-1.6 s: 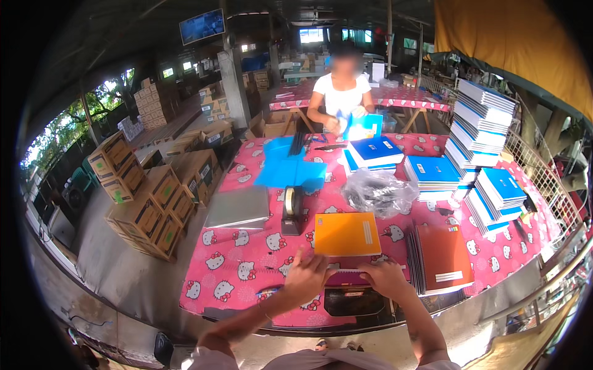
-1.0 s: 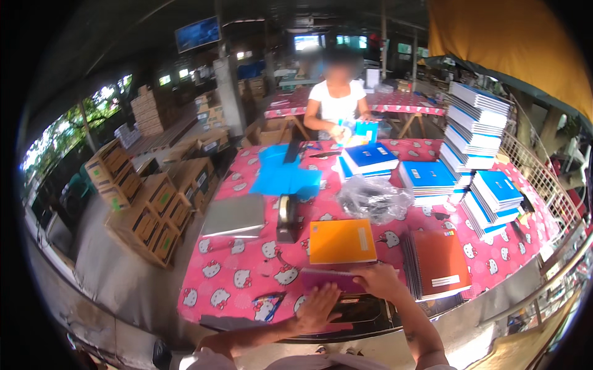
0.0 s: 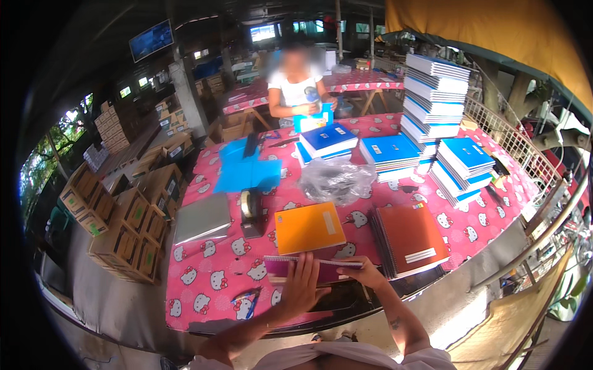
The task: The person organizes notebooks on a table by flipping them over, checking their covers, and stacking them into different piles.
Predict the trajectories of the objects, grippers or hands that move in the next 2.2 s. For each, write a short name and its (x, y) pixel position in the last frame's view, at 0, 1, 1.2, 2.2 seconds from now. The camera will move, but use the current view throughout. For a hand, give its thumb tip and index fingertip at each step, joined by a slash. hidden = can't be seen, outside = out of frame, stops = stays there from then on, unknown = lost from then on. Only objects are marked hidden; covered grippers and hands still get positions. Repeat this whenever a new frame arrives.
purple spiral notebook: (313, 270) (305, 268) (304, 268) (329, 282)
left hand: (329, 286)/(316, 264) (342, 266)/(332, 235) (348, 289)/(344, 261) (255, 300)/(243, 290)
right hand: (338, 274)/(332, 261) (333, 270)/(331, 260) (338, 269)/(335, 257) (311, 309)/(299, 298)

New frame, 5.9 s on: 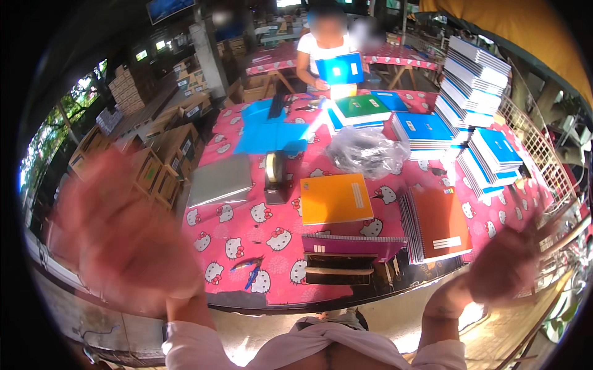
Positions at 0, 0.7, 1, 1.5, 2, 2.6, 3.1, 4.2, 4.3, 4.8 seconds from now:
purple spiral notebook: (353, 247) (409, 178) (431, 167) (390, 154) (386, 157) (354, 196) hidden (346, 205) stops
orange notebook: (335, 199) (335, 199) (337, 200) (333, 202) (330, 201) (268, 151) (363, 229) (383, 254) (384, 254) (355, 254)
left hand: (179, 181)/(187, 143) (319, 180)/(319, 171) (316, 195)/(313, 178) (311, 203)/(300, 184) (313, 204)/(305, 187) (215, 171)/(222, 154) (296, 250)/(291, 212) (319, 256)/(320, 244) (320, 255)/(322, 243) (303, 256)/(299, 242)
right hand: (484, 254)/(485, 217) (450, 197)/(460, 186) (462, 188)/(467, 182) (413, 166)/(415, 162) (412, 169)/(416, 162) (375, 191)/(385, 186) (370, 200)/(361, 187) (395, 237)/(391, 228) (396, 238)/(391, 230) (376, 246)/(371, 235)

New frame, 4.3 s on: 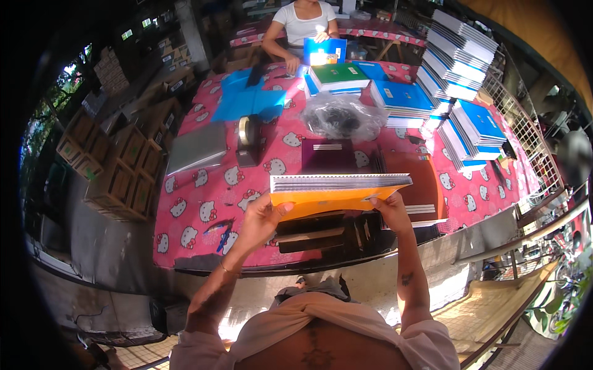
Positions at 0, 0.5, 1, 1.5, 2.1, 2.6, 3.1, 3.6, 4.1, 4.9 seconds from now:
orange notebook: (338, 196) (317, 199) (309, 216) (303, 215) (307, 208) stops
left hand: (289, 206)/(292, 195) (275, 209)/(272, 195) (282, 230)/(269, 216) (228, 173)/(226, 167) (231, 210)/(233, 206) (246, 214)/(244, 203) (247, 210)/(244, 204) (255, 210)/(253, 200) (274, 208)/(260, 186) (281, 213)/(260, 185)
right hand: (371, 199)/(367, 191) (351, 206)/(347, 195) (331, 219)/(339, 207) (268, 226)/(263, 204) (267, 206)/(266, 201) (266, 206)/(265, 199) (266, 209)/(263, 204) (265, 208)/(267, 202) (287, 207)/(281, 200) (285, 202)/(281, 195)

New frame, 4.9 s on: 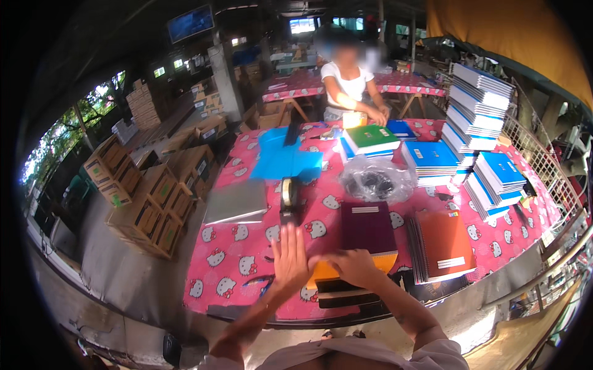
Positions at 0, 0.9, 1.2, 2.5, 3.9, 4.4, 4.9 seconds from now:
orange notebook: (352, 265) (345, 264) (348, 265) (342, 266) (342, 275) (355, 280) (353, 281)
blue-handled pliers: (260, 283) (260, 283) (260, 283) (260, 283) (260, 283) (266, 287) (303, 296)
left hand: (327, 270)/(310, 245) (340, 273)/(325, 248) (342, 287)/(336, 263) (354, 293)/(349, 266) (360, 290)/(350, 266) (275, 292)/(265, 273) (290, 287)/(301, 286)
right hand: (333, 261)/(329, 255) (348, 262)/(348, 257) (347, 265)/(348, 260) (367, 267)/(361, 258) (372, 283)/(370, 269) (325, 303)/(321, 289) (313, 265)/(318, 262)

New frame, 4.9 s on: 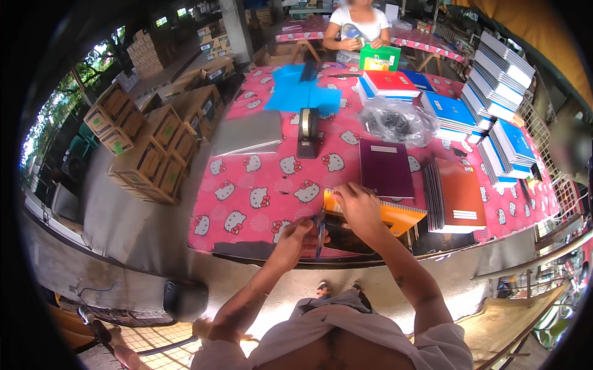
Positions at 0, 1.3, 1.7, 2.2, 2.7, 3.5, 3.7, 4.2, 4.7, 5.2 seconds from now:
purple spiral notebook: (385, 169) (385, 169) (385, 169) (385, 169) (384, 166) (500, 143) (461, 195) (458, 195) (458, 195) (448, 200)
orange notebook: (378, 215) (384, 210) (508, 168) (469, 197) (461, 192) (458, 198) (454, 230) hidden hidden hidden
stack of notebooks with brown cover: (455, 195) (455, 195) (455, 195) (455, 195) (455, 195) (455, 195) (455, 195) (466, 204) (463, 202) (445, 208)
blue-handled pliers: (320, 231) (276, 225) stops
left hand: (308, 221)/(318, 220) (373, 202)/(380, 186) (484, 154)/(486, 146) (415, 162)/(417, 156) (406, 186)/(408, 176) (457, 154)/(472, 141) (435, 176)/(444, 176) (435, 180)/(435, 168) (445, 192)/(443, 194) (438, 219)/(421, 196)
right hand: (335, 197)/(340, 194) (481, 198)/(485, 192) (523, 184)/(534, 162) (476, 201)/(480, 189) (472, 197)/(475, 187) (471, 199)/(473, 190) (471, 200)/(472, 189) (480, 191)/(475, 190) (476, 192)/(465, 197) (466, 191)/(458, 188)

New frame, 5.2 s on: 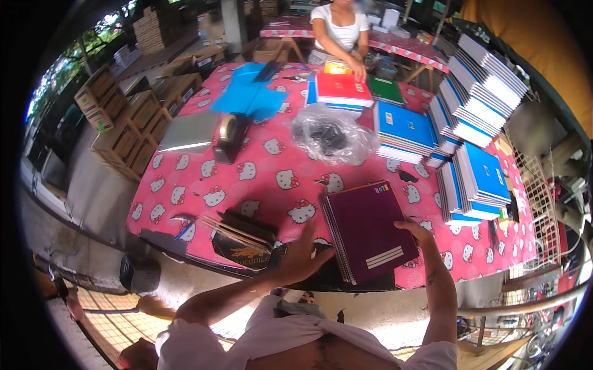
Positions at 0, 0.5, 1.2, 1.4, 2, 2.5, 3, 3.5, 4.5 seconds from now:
purple spiral notebook: (370, 230) (345, 235) (339, 231) stops
stack of notebooks with brown cover: (359, 240) (331, 248) (324, 263) stops
black slotted notebook holder: (243, 241) (245, 191) (240, 189) stops
blue-handled pliers: (184, 225) (184, 225) (205, 221) (267, 248) (289, 249) (287, 257) (292, 253) (292, 257) (293, 251)
left hand: (331, 255)/(318, 224) (232, 184)/(224, 169) (208, 227)/(212, 217) (269, 249)/(274, 241) (290, 237)/(298, 245) (290, 245)/(293, 252) (292, 240)/(296, 246) (293, 245)/(298, 250) (296, 242)/(300, 247)
right hand: (395, 223)/(391, 217) (369, 221)/(363, 209) (293, 238)/(297, 225) (284, 228)/(289, 218) (291, 216)/(293, 214) (285, 217)/(285, 212) (290, 220)/(289, 215) (285, 214)/(287, 213) (290, 225)/(297, 219)

